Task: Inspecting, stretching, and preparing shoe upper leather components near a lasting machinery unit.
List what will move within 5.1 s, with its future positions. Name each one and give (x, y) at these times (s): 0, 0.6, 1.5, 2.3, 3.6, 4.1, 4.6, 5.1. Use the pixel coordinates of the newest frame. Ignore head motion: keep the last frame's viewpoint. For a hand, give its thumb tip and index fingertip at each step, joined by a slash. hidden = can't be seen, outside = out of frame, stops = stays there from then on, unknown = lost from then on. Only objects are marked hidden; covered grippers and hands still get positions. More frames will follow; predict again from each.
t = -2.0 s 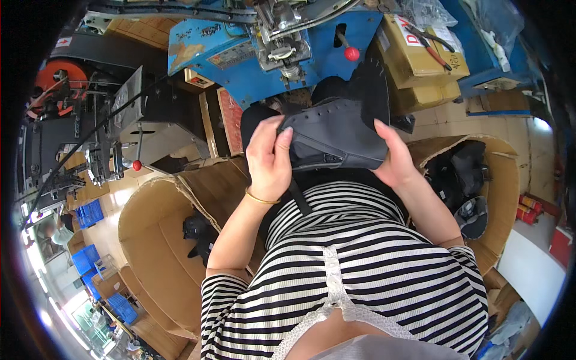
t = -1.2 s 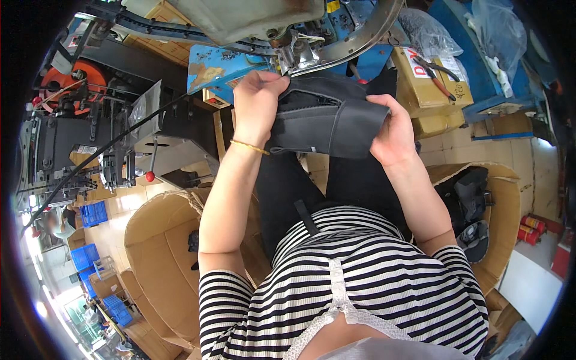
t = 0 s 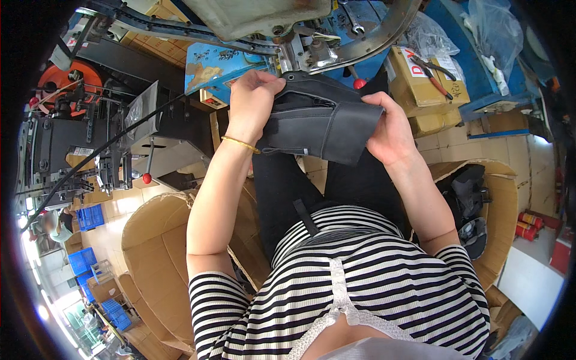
black leather boot upper: (321, 115) (315, 114) (309, 112) (302, 117) (298, 117) (290, 113) (287, 113) (277, 106)
left hand: (280, 80)/(276, 82) (289, 72)/(282, 75) (284, 77)/(274, 83) (281, 84)/(275, 88) (286, 94)/(284, 91) (283, 79)/(278, 78) (283, 81)/(280, 82) (281, 72)/(282, 73)
right hand: (365, 95)/(360, 100) (360, 90)/(357, 94) (348, 84)/(344, 90) (336, 99)/(332, 101) (319, 114)/(315, 108) (305, 92)/(307, 92) (307, 98)/(301, 95) (285, 97)/(281, 87)

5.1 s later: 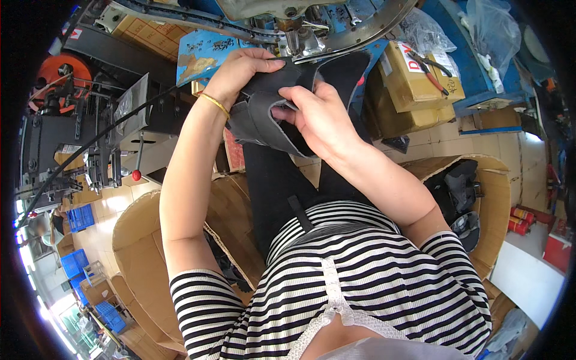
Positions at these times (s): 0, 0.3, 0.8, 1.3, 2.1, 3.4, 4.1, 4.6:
black leather boot upper: (275, 97) (276, 100) (276, 109) (285, 195) (299, 199) (324, 104) (316, 108) (312, 105)
left hand: (279, 63)/(279, 64) (283, 66)/(278, 67) (287, 73)/(281, 78) (295, 158)/(274, 167) (299, 209)/(294, 198) (270, 87)/(276, 72) (265, 88)/(280, 74) (257, 85)/(271, 73)
right hand: (285, 87)/(280, 77) (291, 86)/(287, 82) (301, 100)/(291, 92) (305, 233)/(308, 211) (310, 178)/(300, 180) (357, 82)/(343, 77) (347, 91)/(334, 87) (345, 85)/(331, 82)

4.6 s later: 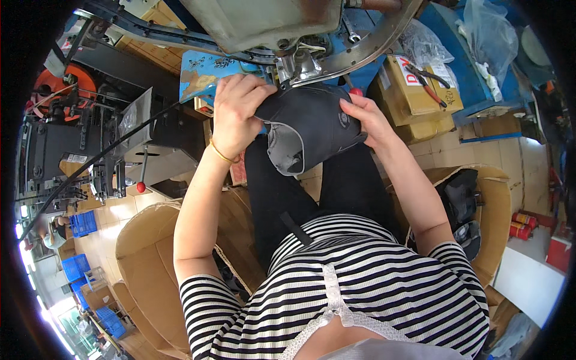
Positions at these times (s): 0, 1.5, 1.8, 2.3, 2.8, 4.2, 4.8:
black leather boot upper: (311, 124) (301, 127) (300, 126) (298, 126) (303, 127) (294, 132) (291, 139)
left hand: (257, 105)/(270, 94) (252, 114)/(258, 100) (255, 117)/(261, 103) (254, 123)/(260, 101) (275, 128)/(286, 109) (269, 133)/(272, 111) (259, 136)/(263, 115)
right hand: (343, 102)/(329, 99) (328, 103)/(320, 106) (327, 101)/(321, 103) (320, 99)/(322, 102) (329, 112)/(322, 106) (320, 114)/(315, 107) (310, 108)/(307, 113)

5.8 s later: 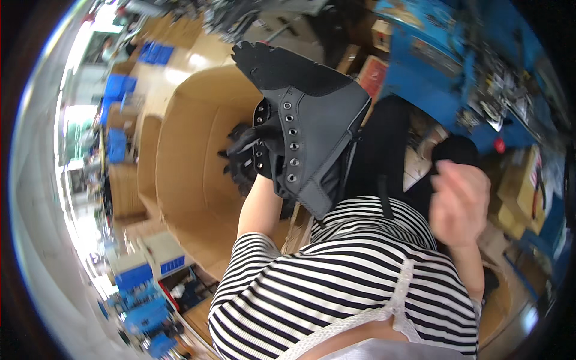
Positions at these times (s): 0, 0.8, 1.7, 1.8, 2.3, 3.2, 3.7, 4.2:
black leather boot upper: hidden hidden (448, 261) (461, 287) (455, 241) (447, 211) (450, 206) (459, 179)
left hand: (255, 92)/(269, 82) (238, 125)/(227, 120) (347, 89)/(352, 75) (399, 113)/(410, 100) (471, 223)/(472, 217) (410, 203)/(424, 208) (409, 209)/(425, 202) (431, 226)/(439, 227)
right hand: (437, 187)/(440, 178) (427, 266)/(435, 269) (460, 273)/(460, 277) (472, 289)/(473, 292) (465, 248)/(477, 235) (445, 230)/(447, 212) (455, 222)/(457, 209) (449, 212)/(451, 195)

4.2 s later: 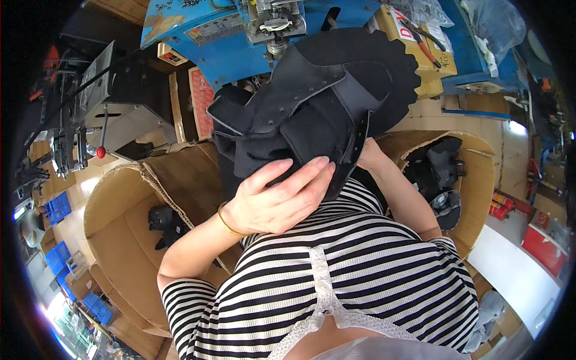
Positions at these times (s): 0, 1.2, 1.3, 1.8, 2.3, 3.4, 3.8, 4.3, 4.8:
black leather boot upper: (311, 112) (316, 58) (314, 56) (303, 63) (297, 56) (289, 54) (293, 54) (290, 55) (277, 51)
left hand: (309, 187)/(317, 181) (257, 18)/(252, 35) (259, 13)/(252, 30) (259, 18)/(253, 34) (250, 15)/(245, 34) (257, 20)/(240, 44) (260, 13)/(239, 30) (270, 25)/(245, 19) (254, 16)/(238, 18)
right hand: (337, 142)/(327, 127) (353, 51)/(334, 46) (353, 44)/(333, 40) (343, 49)/(330, 50) (330, 35)/(321, 39) (315, 37)/(309, 40) (313, 35)/(306, 37) (315, 41)/(306, 39) (291, 33)/(287, 28)

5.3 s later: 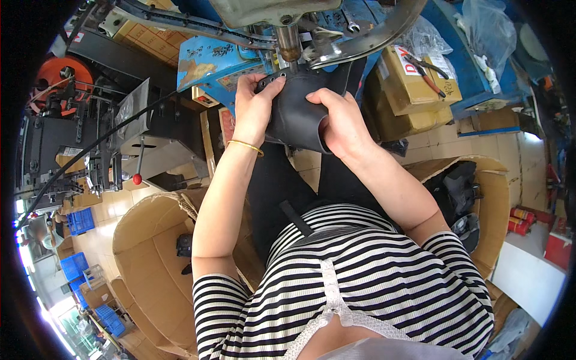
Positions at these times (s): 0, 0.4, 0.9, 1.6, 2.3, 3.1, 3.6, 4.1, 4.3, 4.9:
black leather boot upper: (299, 106) (292, 107) (289, 108) (289, 110) (280, 106) (269, 189) (298, 213) (303, 194) (307, 185) (320, 119)
left hand: (281, 77)/(265, 77) (282, 79)/(277, 81) (281, 74)/(275, 81) (288, 82)/(283, 83) (283, 72)/(279, 73) (269, 162)/(259, 170) (281, 219)/(276, 212) (290, 186)/(283, 180) (294, 171)/(284, 166) (257, 119)/(272, 94)
right hand: (311, 93)/(310, 89) (293, 109)/(292, 98) (296, 87)/(288, 86) (289, 110)/(282, 98) (274, 93)/(271, 83) (298, 235)/(291, 198) (315, 191)/(307, 191) (328, 191)/(323, 167) (336, 194)/(328, 157) (356, 88)/(351, 90)

